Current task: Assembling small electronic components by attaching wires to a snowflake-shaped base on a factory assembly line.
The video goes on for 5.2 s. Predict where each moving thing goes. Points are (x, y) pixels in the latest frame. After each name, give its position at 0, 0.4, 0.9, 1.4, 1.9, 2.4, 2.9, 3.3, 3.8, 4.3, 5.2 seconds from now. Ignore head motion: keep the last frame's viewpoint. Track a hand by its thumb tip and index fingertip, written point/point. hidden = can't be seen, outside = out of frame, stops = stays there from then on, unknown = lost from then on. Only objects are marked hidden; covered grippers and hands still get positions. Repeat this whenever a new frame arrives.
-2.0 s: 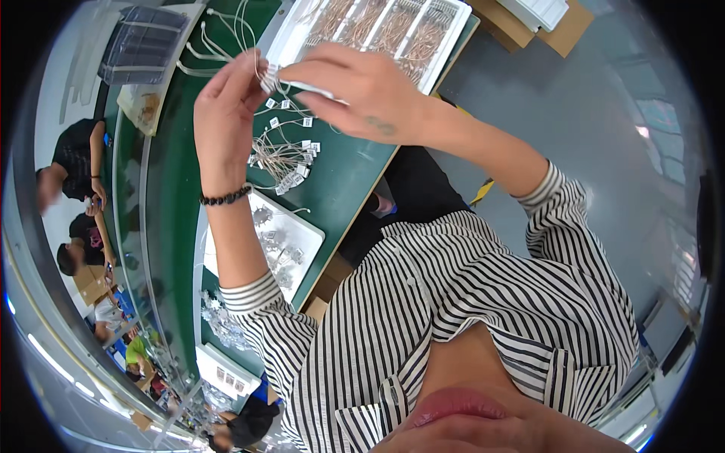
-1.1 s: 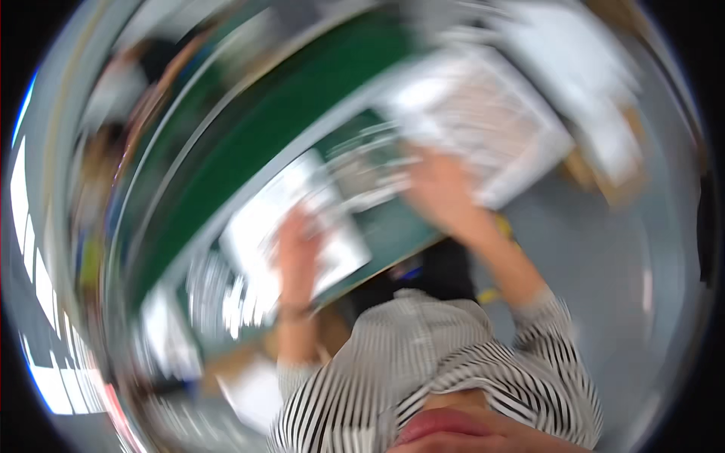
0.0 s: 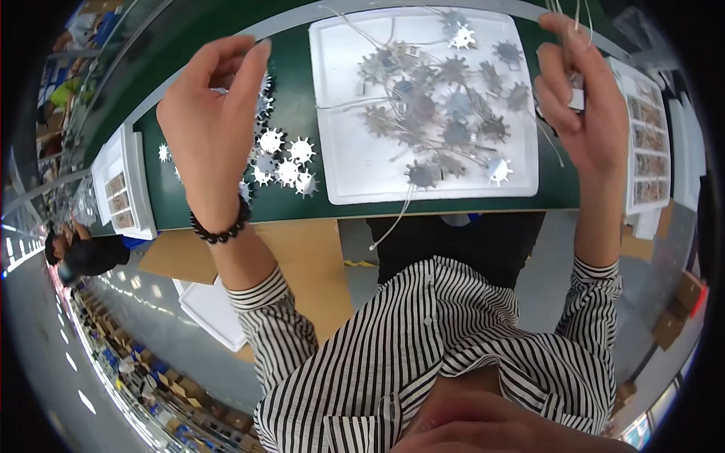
bunch of white connector wires: (569, 57) outside outside (501, 18) (496, 26) (504, 16) (507, 22) (480, 23) (470, 22) (461, 31) (504, 22)
silver snowflake-shaped base: hidden hidden (299, 10) outside outside (406, 4) (410, 9) (445, 20) (447, 40) (443, 25) hidden
left hand: (270, 50)/(254, 45) (256, 95)/(257, 81) (293, 32)/(300, 17) outside outside outside (393, 1)/(404, 3) (421, 8)/(428, 8) (434, 51)/(436, 42) (426, 18)/(431, 14) (227, 96)/(212, 77)
right hand: (572, 53)/(540, 42) outside outside (487, 26)/(482, 28) (480, 32)/(477, 33) (485, 21)/(482, 25) (488, 28)/(485, 28) (471, 39)/(465, 39) (481, 38)/(459, 35) (466, 72)/(453, 59) (498, 21)/(480, 17)

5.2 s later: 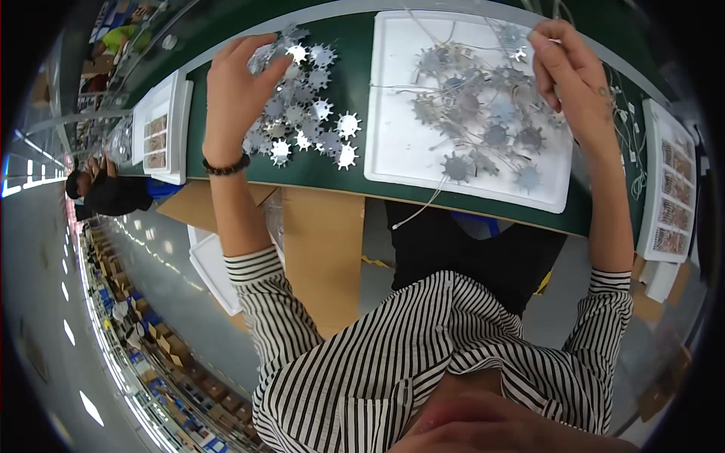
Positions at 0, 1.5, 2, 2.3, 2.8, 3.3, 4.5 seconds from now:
bunch of white connector wires: (544, 40) (510, 44) (501, 48) (506, 45) (499, 41) (555, 68) (483, 23)
silver snowflake-shaped base: hidden (448, 13) (450, 17) (457, 24) (449, 17) (435, 23) hidden
left hand: (287, 61)/(277, 42) (455, 25)/outside (459, 32)/(434, 4) (457, 39)/(441, 15) (442, 11)/outside outside (313, 92)/(316, 71)
right hand: (538, 37)/(524, 33) (502, 61)/(499, 58) (496, 67)/(495, 68) (499, 61)/(497, 64) (505, 43)/(492, 42) (483, 44)/(479, 22) (479, 34)/(480, 39)

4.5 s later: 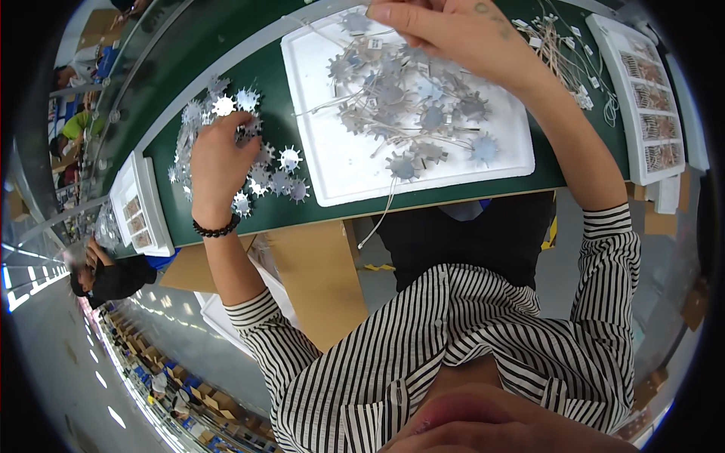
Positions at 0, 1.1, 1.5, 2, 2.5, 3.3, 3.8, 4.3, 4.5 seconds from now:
bunch of white connector wires: (379, 9) (382, 40) (392, 25) (380, 31) (327, 28) (363, 17) (385, 12) (385, 20) (387, 22)
silver snowflake-shaped base: hidden (320, 21) (321, 25) (331, 36) (290, 14) hidden hidden hidden hidden
silver snowflake-shaped base: hidden hidden hidden hidden hidden (255, 63) (324, 12) (316, 19) (316, 21)
left hand: (252, 139)/(249, 117) (276, 23)/(329, 11) (280, 26)/(319, 12) (312, 29)/(335, 18) (262, 16)/(291, 4) (254, 68)/(245, 58) (325, 22)/(299, 11) (319, 29)/(294, 15) (323, 31)/(297, 18)
right hand: (378, 23)/(384, 27) (396, 49)/(388, 58) (402, 34)/(388, 45) (382, 41)/(378, 49) (340, 37)/(341, 38) (391, 25)/(400, 35) (394, 27)/(396, 31) (394, 35)/(398, 36) (397, 36)/(400, 38)

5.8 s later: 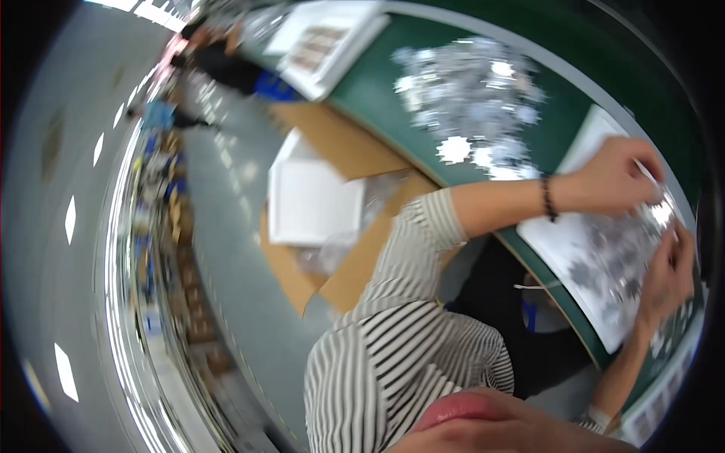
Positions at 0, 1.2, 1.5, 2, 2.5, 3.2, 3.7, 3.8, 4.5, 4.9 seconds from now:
bunch of white connector wires: hidden (643, 212) (661, 198) (663, 207) (668, 201) (668, 206) (667, 201) (669, 209) (639, 189) hidden
silver snowflake-shaped base: (660, 211) (636, 222) (629, 225) hidden hidden hidden hidden hidden hidden hidden
silver snowflake-shaped base: hidden hidden hidden (503, 107) (596, 107) (652, 156) (646, 153) (651, 161) (628, 176) (613, 222)
left hand: (644, 191)/(652, 192) (647, 212)/(653, 195) (530, 90)/(520, 70) (507, 114)/(512, 103) (602, 118)/(603, 99) (656, 182)/(661, 156) (647, 172)/(659, 157) (643, 177)/(659, 160) (634, 171)/(645, 163) (622, 173)/(628, 139)
right hand: (668, 235)/(675, 220) (638, 221)/(642, 212) (660, 208)/(657, 198) (664, 210)/(655, 207) (668, 215)/(656, 217) (668, 217)/(658, 226) (665, 213)/(655, 218) (661, 215)/(655, 212) (632, 213)/(634, 201) (661, 271)/(676, 250)

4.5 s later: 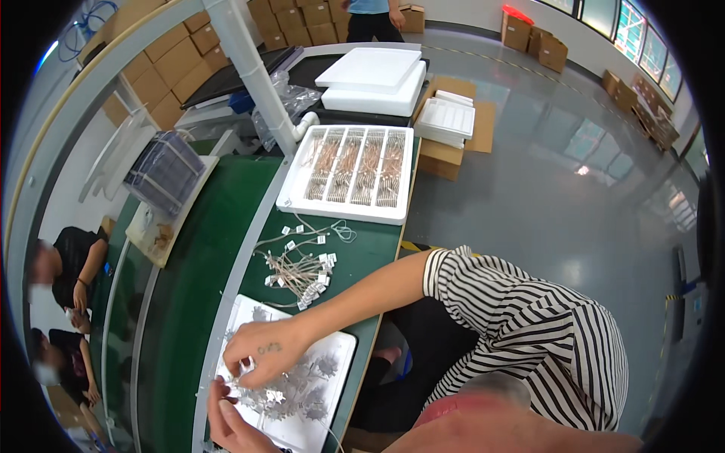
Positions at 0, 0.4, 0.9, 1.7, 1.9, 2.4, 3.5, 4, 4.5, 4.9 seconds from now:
silver snowflake-shaped base: (230, 392) (267, 389) (267, 389) (267, 389) (267, 389) hidden hidden hidden hidden hidden
silver snowflake-shaped base: hidden hidden hidden hidden hidden (203, 413) (223, 368) (230, 343) (238, 362) (225, 413)
single white connector wire: hidden hidden hidden hidden hidden (213, 345) (223, 371) (219, 353) (224, 388) (231, 417)
left hand: (221, 402)/(213, 379) (227, 414)/(207, 401) outside outside/(239, 451) (229, 450)/(211, 435) (210, 425)/(197, 415) (209, 392)/(208, 369) (226, 379)/(213, 366) (229, 389)/(222, 386) (215, 437)/(213, 425)
right hand: (249, 382)/(243, 374) (260, 348)/(244, 324) (304, 222)/(303, 219) (255, 209)/(253, 211) (252, 254)/(248, 253) (217, 350)/(214, 350) (228, 375)/(236, 377) (228, 365)/(235, 369) (238, 380)/(243, 378) (242, 438)/(236, 425)

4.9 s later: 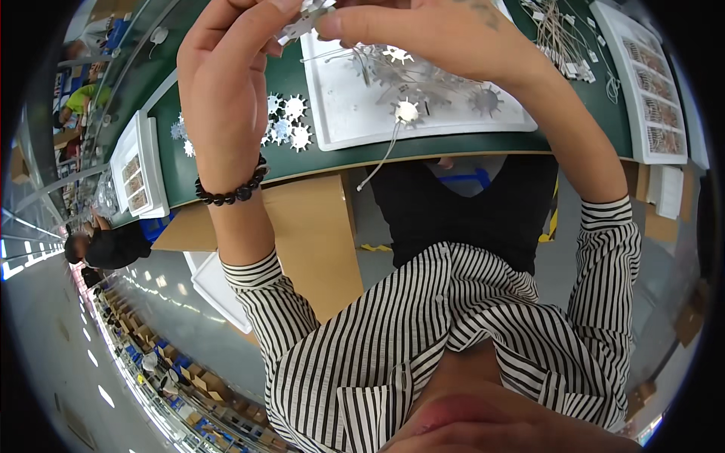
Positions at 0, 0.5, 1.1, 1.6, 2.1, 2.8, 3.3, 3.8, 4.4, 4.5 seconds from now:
silver snowflake-shaped base: (306, 18) (351, 61) (335, 82) (323, 100) hidden hidden hidden hidden hidden hidden
silver snowflake-shaped base: hidden hidden hidden (225, 28) (364, 30) (358, 44) (367, 48) (385, 53) (406, 45) (405, 55)
single white connector wire: (328, 11) (274, 49) hidden hidden hidden hidden hidden hidden hidden hidden
single white connector wire: hidden hidden hidden hidden hidden (386, 60) (411, 66) (416, 74) (402, 66) (403, 69)
left hand: (266, 14)/outside (211, 36)/(228, 27) (236, 75)/(240, 53) (222, 42)/(232, 26) (305, 41)/(348, 35) (318, 32)/(360, 27) (342, 33)/(362, 32) (380, 39)/(377, 47) (379, 45)/(395, 55) (380, 48)/(393, 56)
right hand: (307, 43)/(312, 32) (313, 90)/(321, 70) (380, 72)/(362, 33) (589, 26)/(584, 19) outside (414, 73)/(416, 80) (413, 76)/(419, 86) (416, 82)/(422, 89) (414, 71)/(412, 77) (412, 71)/(410, 75)

